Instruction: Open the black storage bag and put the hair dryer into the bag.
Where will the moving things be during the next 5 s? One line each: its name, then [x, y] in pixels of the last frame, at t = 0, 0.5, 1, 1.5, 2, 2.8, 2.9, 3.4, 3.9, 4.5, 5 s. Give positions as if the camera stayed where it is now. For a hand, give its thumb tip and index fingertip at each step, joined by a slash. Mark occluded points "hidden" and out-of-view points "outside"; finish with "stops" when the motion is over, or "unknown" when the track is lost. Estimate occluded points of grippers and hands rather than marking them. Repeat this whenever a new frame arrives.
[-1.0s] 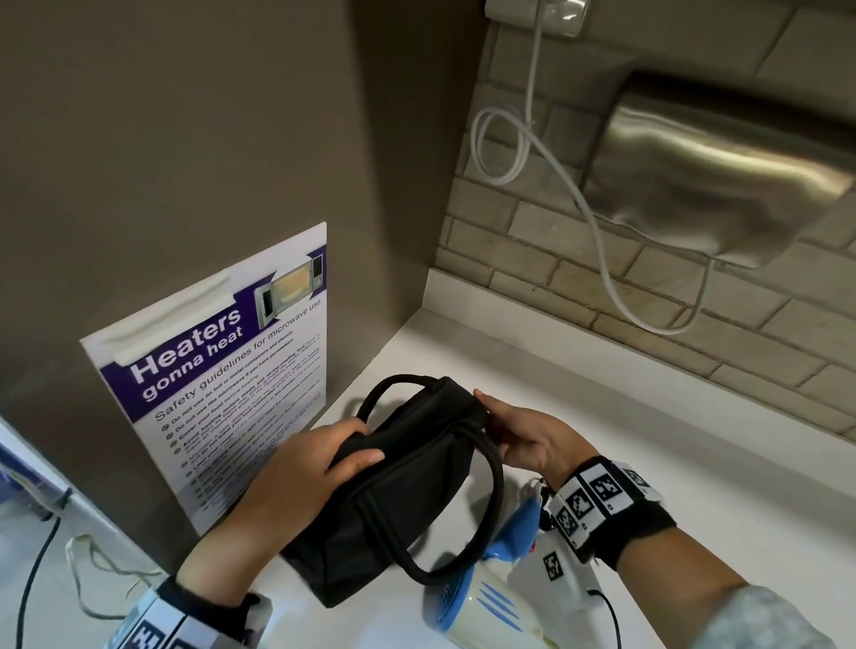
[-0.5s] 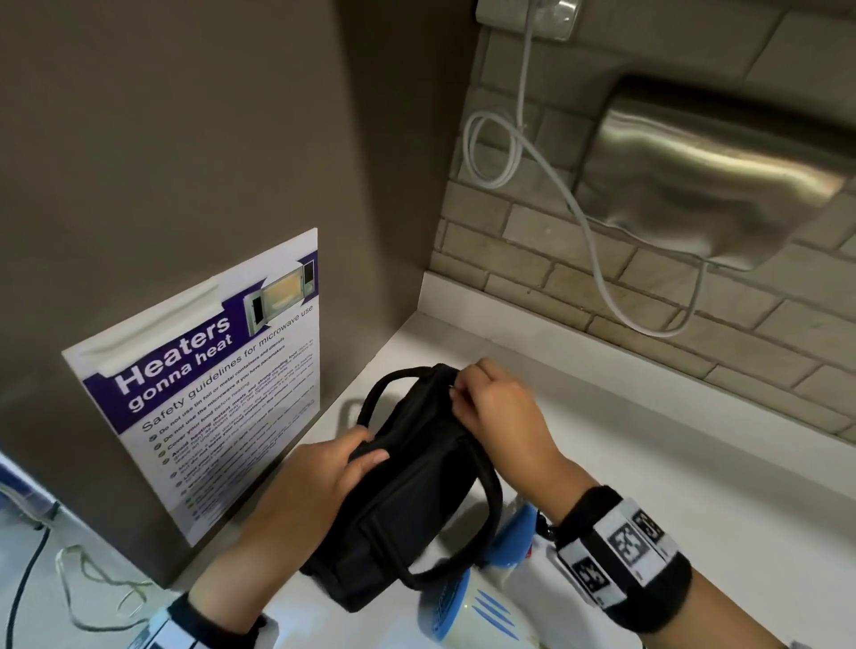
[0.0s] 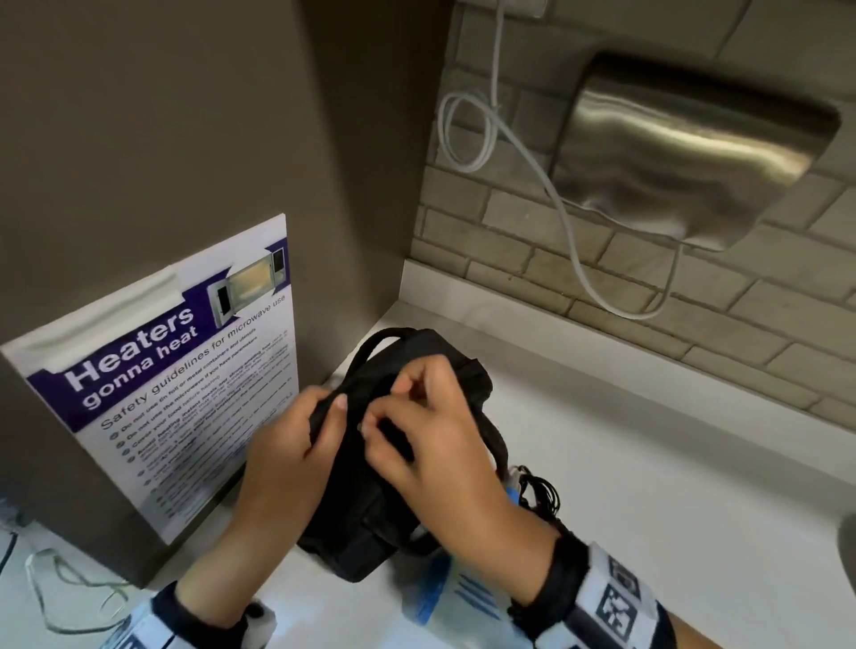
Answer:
black storage bag: [381, 462] [392, 428] [367, 453] [367, 453] [367, 453] [367, 453] [367, 453] [362, 463] [368, 446] [381, 480] [377, 483]
white and blue hair dryer: [468, 602] [468, 602] [468, 602] [468, 602] [520, 623] [506, 546] [493, 550] [445, 405] [352, 503] [341, 497] [341, 492]
left hand: [344, 404]/[349, 414] [345, 378]/[352, 387] [330, 380]/[339, 376] [532, 547]/[531, 544] outside/[544, 582] [468, 454]/[496, 445] [462, 450]/[497, 444] [363, 395]/[355, 357] [313, 384]/[319, 394] [353, 405]/[353, 411] [334, 466]/[341, 398]
right hand: [370, 425]/[375, 424] [325, 532]/[319, 554] [482, 508]/[458, 495] [548, 518]/[540, 495] [554, 510]/[548, 505] [511, 539]/[475, 518] [508, 594]/[476, 555] [497, 439]/[506, 406] [421, 410]/[394, 431] [391, 495]/[362, 500] [375, 469]/[388, 478]

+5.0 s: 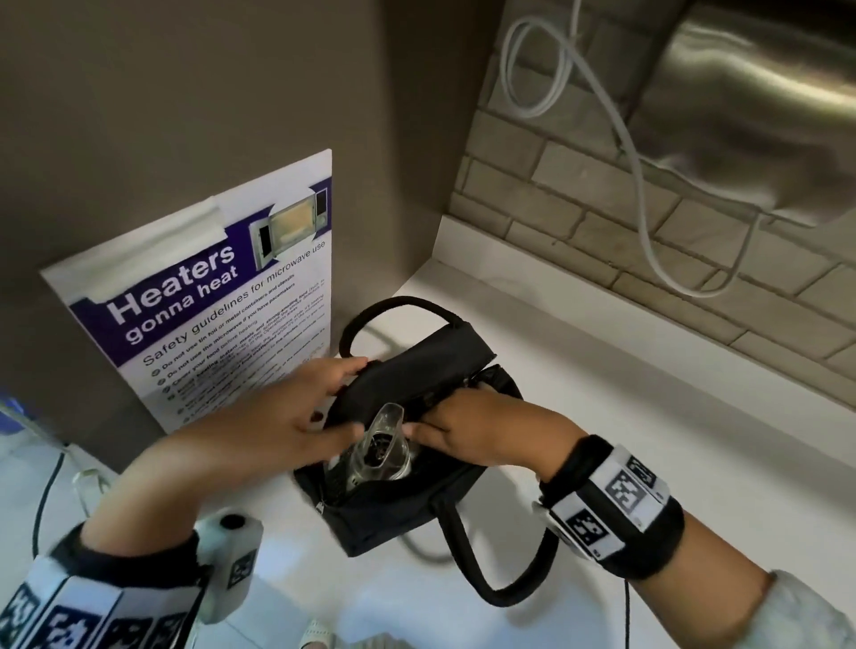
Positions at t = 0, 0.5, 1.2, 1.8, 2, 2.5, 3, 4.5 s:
black storage bag: [408, 442] [399, 426] [397, 426] [412, 434] [413, 429] [441, 418] [448, 415] [422, 404]
left hand: [372, 423]/[380, 355] [346, 389]/[363, 333] [321, 445]/[313, 459] [349, 470]/[346, 479] [334, 466]/[330, 492] [358, 433]/[367, 457] [365, 470]/[363, 446] unknown
right hand: [407, 428]/[417, 437] [420, 385]/[450, 404] [422, 386]/[443, 410] [408, 408]/[454, 446] [399, 415]/[416, 426] [373, 436]/[374, 434] [386, 431]/[388, 444] unknown

